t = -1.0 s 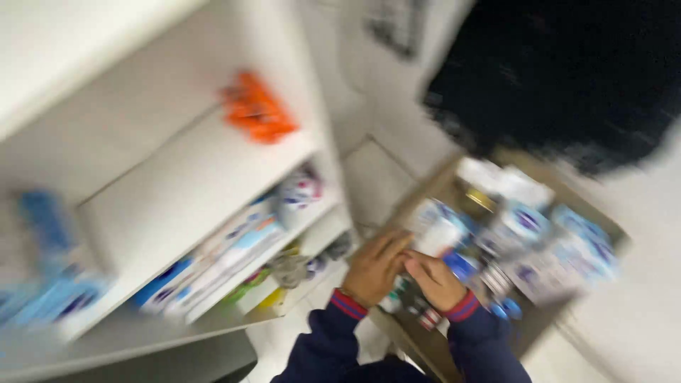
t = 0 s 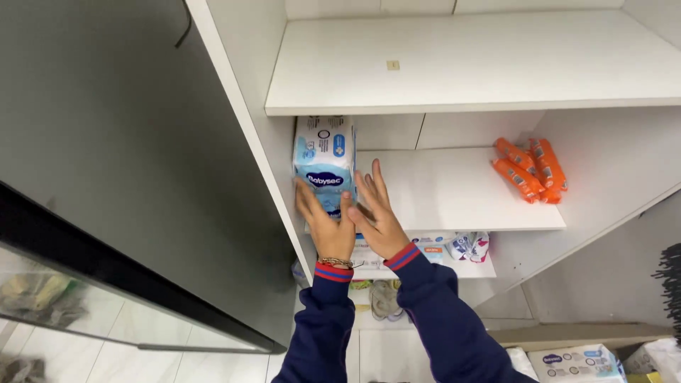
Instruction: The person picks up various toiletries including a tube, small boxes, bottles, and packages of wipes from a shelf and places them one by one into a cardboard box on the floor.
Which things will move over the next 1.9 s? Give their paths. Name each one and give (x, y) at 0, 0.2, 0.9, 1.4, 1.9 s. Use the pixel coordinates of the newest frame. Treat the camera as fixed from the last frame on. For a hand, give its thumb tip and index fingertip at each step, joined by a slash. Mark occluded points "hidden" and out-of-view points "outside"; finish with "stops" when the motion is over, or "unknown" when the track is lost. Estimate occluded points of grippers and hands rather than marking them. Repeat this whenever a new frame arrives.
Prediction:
stack of white and blue Babysec wipes packs: (325, 170) (339, 167) (358, 177) (390, 205) (485, 319)
left hand: (344, 193)/(300, 174) (337, 187)/(301, 172) (312, 170)/(320, 173) (378, 246)/(360, 207) (497, 317)/(448, 239)
right hand: (350, 206)/(358, 173) (342, 192)/(367, 162) (420, 165)/(395, 175) (438, 204)/(403, 206) (578, 337)/(543, 311)

